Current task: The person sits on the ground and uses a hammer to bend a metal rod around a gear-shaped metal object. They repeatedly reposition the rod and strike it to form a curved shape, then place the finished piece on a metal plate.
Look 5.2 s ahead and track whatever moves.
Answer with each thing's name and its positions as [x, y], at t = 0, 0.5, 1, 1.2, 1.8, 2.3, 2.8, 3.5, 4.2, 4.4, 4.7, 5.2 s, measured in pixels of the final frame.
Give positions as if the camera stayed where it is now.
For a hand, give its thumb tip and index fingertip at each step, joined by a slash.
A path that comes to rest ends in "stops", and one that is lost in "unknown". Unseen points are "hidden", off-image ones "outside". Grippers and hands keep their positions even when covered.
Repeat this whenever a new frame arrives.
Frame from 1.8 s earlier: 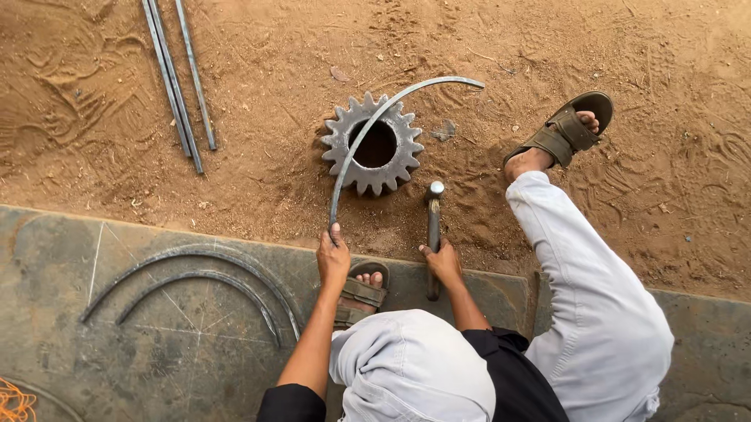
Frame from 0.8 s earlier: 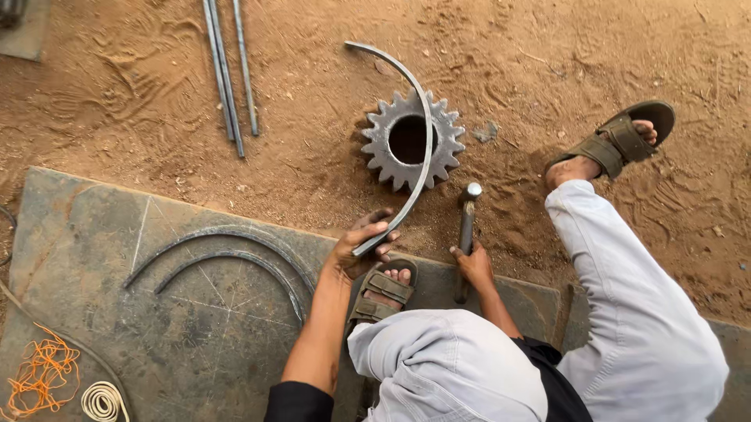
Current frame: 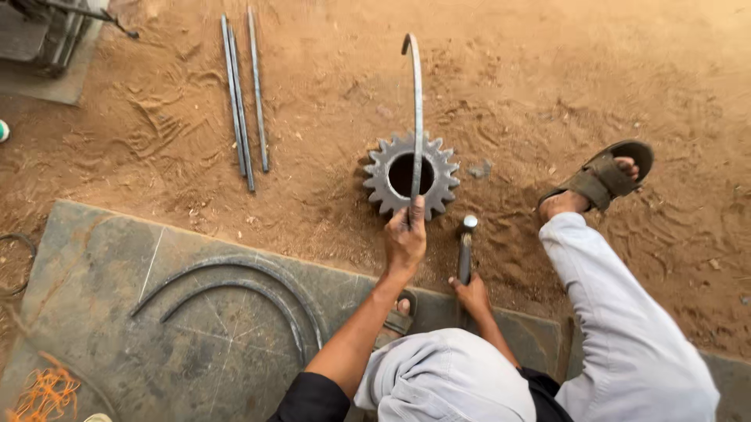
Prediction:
curved metal rod: [418, 117] [453, 132] [453, 134] [451, 133] [450, 136] [449, 137] [449, 138] [428, 207] [420, 208] [422, 206] [420, 219] [439, 183]
hammer with wooden handle: [465, 258] [467, 257] [467, 258] [468, 258] [468, 257] [468, 256] [468, 256] [466, 256] [486, 194] [471, 187] [479, 189] [458, 220]
left hand: [417, 200]/[415, 226] [446, 198]/[442, 221] [443, 205]/[439, 230] [442, 206]/[439, 232] [446, 201]/[446, 229] [445, 204]/[446, 229] [446, 204]/[445, 231] [390, 263]/[381, 263] [383, 277]/[370, 282] [381, 278]/[368, 285] [375, 299]/[362, 304] [407, 253]/[400, 271]
right hand: [445, 274]/[465, 273] [453, 277]/[469, 273] [454, 278]/[470, 271] [453, 278]/[470, 271] [454, 278]/[470, 271] [454, 279]/[469, 274] [453, 280]/[467, 274] [461, 254]/[451, 270] [453, 208]/[467, 203] [454, 219]/[469, 222] [454, 213]/[469, 217] [462, 260]/[471, 251]

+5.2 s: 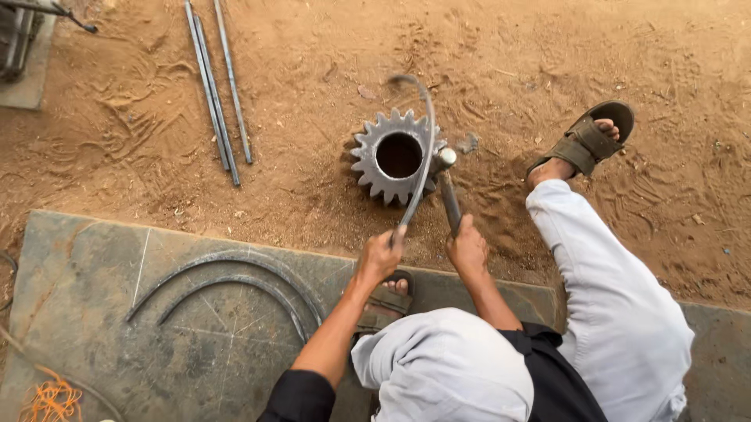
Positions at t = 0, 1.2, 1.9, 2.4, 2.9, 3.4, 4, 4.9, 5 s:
curved metal rod: [427, 159] [439, 149] [363, 185] [355, 199] [348, 207] [324, 211] [321, 216] [397, 149] [411, 154]
hammer with wooden handle: [449, 196] [450, 200] [459, 205] [443, 140] [461, 132] [447, 116] [451, 117] [441, 197] [441, 199]
left hand: [401, 232]/[395, 251] [426, 217]/[423, 244] [338, 250]/[348, 274] [339, 260]/[342, 282] [328, 280]/[331, 302] [310, 290]/[314, 313] [301, 307]/[306, 330] [394, 217]/[394, 239] [409, 220]/[404, 239]
right hand: [455, 235]/[464, 225] [451, 233]/[460, 228] [446, 226]/[456, 229] [423, 173]/[433, 167] [429, 176]/[444, 174] [428, 178]/[446, 171] [438, 176]/[448, 175] [437, 230]/[452, 237] [435, 232]/[451, 238]

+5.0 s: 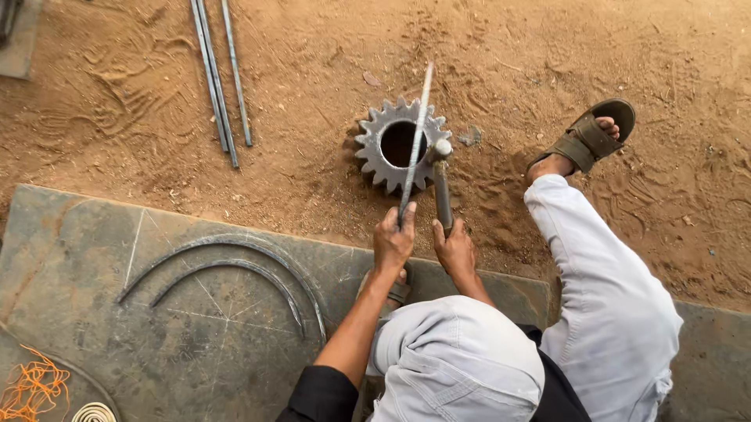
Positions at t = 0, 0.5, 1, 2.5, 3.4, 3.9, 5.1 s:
curved metal rod: [417, 143] [434, 141] [436, 143] [416, 195] [424, 133] stops
hammer with wooden handle: [442, 190] [441, 190] [442, 191] [515, 132] [446, 193] stops
left hand: [412, 209]/[406, 228] [426, 214]/[417, 227] [425, 221]/[420, 234] [369, 273]/[356, 274] [420, 197]/[416, 224] [426, 207]/[422, 233] [418, 206]/[413, 233]
right hand: [435, 223]/[451, 230] [434, 225]/[448, 231] [436, 225]/[448, 230] [466, 198]/[471, 193] [438, 227]/[453, 235] stops

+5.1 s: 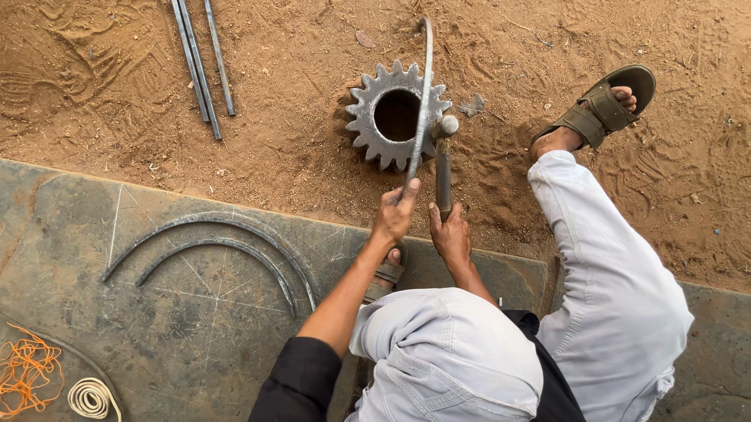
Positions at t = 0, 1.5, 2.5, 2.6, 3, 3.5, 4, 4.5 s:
curved metal rod: [424, 105] [346, 120] [439, 116] [440, 116] [433, 116] [435, 115] [435, 119] [434, 108]
left hand: [413, 183]/[407, 211] [324, 197]/[331, 221] [427, 194]/[417, 206] [428, 196]/[420, 208] [424, 197]/[418, 208] [424, 200]/[417, 211] [425, 199]/[418, 210] [413, 193]/[413, 201]

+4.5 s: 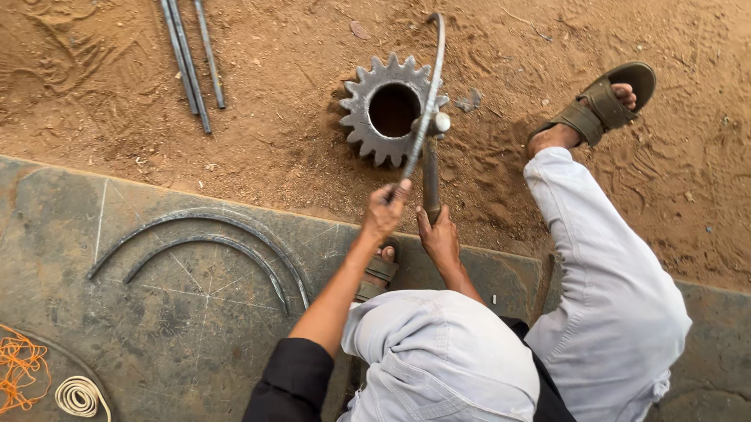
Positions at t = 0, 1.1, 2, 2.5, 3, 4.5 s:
curved metal rod: [431, 103] [404, 154] [422, 96] [427, 112] [424, 105] [397, 106]
hammer with wooden handle: [431, 166] [491, 129] [436, 167] [437, 170] stops
left hand: [409, 189]/[408, 198] [356, 227]/[342, 229] [419, 170]/[418, 195] [415, 187]/[412, 209] [413, 183]/[412, 205] [388, 192]/[385, 217]
right hand: [420, 210]/[434, 215] [445, 179]/[457, 172] [428, 213]/[444, 214] [426, 216]/[442, 217] stops

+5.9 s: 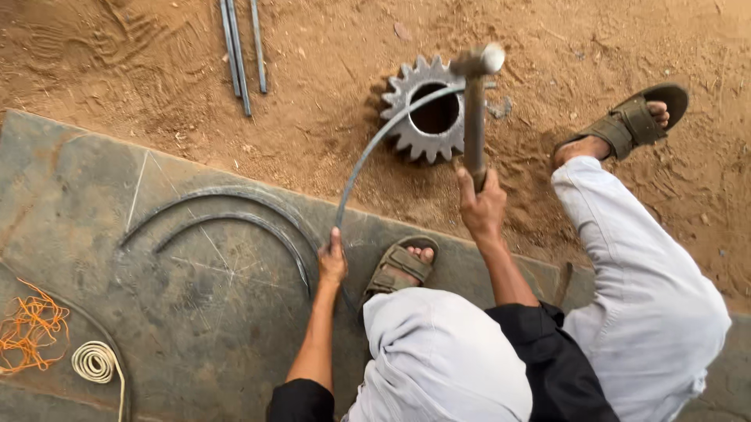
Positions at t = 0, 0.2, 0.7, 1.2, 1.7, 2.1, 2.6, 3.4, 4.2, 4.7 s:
curved metal rod: [358, 164] [352, 164] [339, 165] [329, 169] [350, 118] [437, 91] [443, 102] [458, 105] [454, 109] [435, 140]
hammer with wooden handle: [474, 115] [495, 96] [495, 82] [470, 94] [464, 160] [458, 161] [458, 165] [460, 167] stops
left hand: [335, 226]/[341, 253] [327, 232]/[333, 259] [314, 240]/[322, 264] [310, 241]/[320, 266] [332, 208]/[342, 221] [423, 164]/[414, 183] [427, 183]/[421, 197] [440, 188]/[434, 200] [439, 188]/[431, 202] [411, 187]/[395, 204]
right hand: [462, 172]/[471, 182] [466, 161]/[475, 165] [467, 157]/[478, 162] [461, 161]/[474, 163] [458, 206]/[477, 207] [450, 205]/[466, 211] [449, 210]/[464, 215] [449, 210]/[465, 216] [449, 212]/[462, 218] [451, 209]/[457, 213]

